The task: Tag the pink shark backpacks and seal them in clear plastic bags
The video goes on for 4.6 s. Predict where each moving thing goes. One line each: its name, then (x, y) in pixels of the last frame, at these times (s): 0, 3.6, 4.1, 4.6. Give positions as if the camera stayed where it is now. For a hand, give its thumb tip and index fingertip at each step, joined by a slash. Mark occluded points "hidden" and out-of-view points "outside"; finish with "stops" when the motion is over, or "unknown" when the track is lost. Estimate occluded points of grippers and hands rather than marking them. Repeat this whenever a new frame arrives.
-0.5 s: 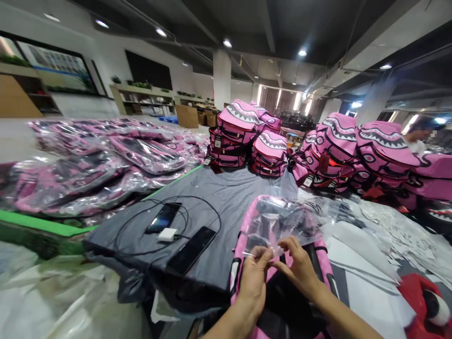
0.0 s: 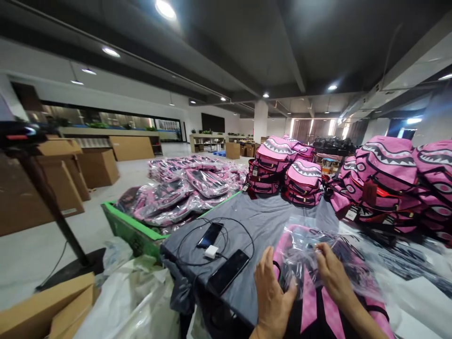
pink shark backpack: (323, 297) (323, 297) (318, 322) (318, 281)
clear plastic bag: (321, 259) (326, 283) (320, 313) (322, 290)
left hand: (286, 272)/(275, 253) (249, 288)/(250, 293) unknown

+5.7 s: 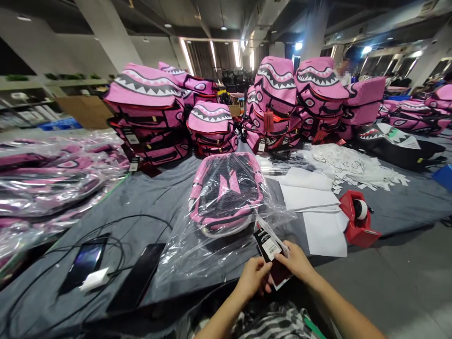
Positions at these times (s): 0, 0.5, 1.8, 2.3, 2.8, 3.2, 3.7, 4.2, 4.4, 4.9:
clear plastic bag: (220, 215) (220, 215) (234, 216) (228, 224) (228, 228) (226, 228) (223, 225) (222, 217) (223, 214) (226, 214)
hang tag: (270, 251) (275, 262) hidden hidden hidden hidden hidden hidden hidden hidden
left hand: (274, 261)/(271, 272) (274, 246)/(269, 250) (274, 200)/(272, 192) (167, 268)/(165, 276) (166, 318)/(159, 329) (176, 272)/(179, 284) (163, 273)/(166, 267) (166, 278)/(167, 283) (155, 274)/(167, 271) (186, 247)/(182, 240)
right hand: (275, 254)/(279, 254) (281, 281)/(274, 270) (299, 230)/(297, 223) (306, 245)/(309, 250) (318, 259)/(324, 268) (299, 233)/(303, 243) (300, 229)/(301, 226) (303, 226)/(305, 232) (302, 220)/(300, 226) (295, 212)/(296, 217)

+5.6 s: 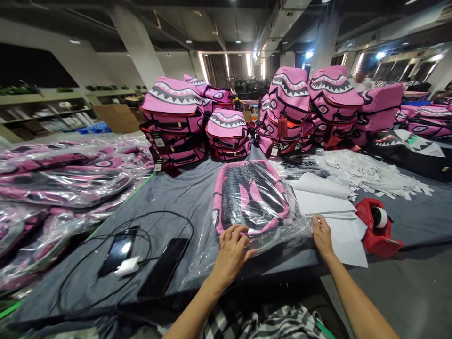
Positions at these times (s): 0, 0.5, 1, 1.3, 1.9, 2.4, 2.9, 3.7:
left hand: (252, 249)/(248, 246) (251, 228)/(247, 234) (254, 233)/(246, 238) (253, 236)/(246, 240) (256, 236)/(247, 241) (253, 234)/(245, 240) (255, 235)/(248, 238) (254, 234)/(250, 236)
right hand: (313, 216)/(311, 221) (314, 218)/(312, 223) (316, 218)/(316, 222) (315, 218)/(315, 222) (399, 230)/(401, 237) (392, 230)/(396, 239) (347, 225)/(351, 239) (270, 233)/(272, 225)

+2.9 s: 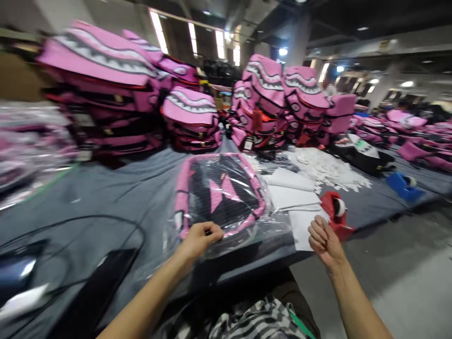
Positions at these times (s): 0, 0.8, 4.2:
clear plastic bag: (222, 209) (218, 205) (224, 195)
left hand: (225, 235)/(217, 239) (223, 233)/(218, 237) (185, 232)/(180, 228)
right hand: (314, 215)/(316, 227) (241, 230)/(244, 222) (199, 218)/(202, 220)

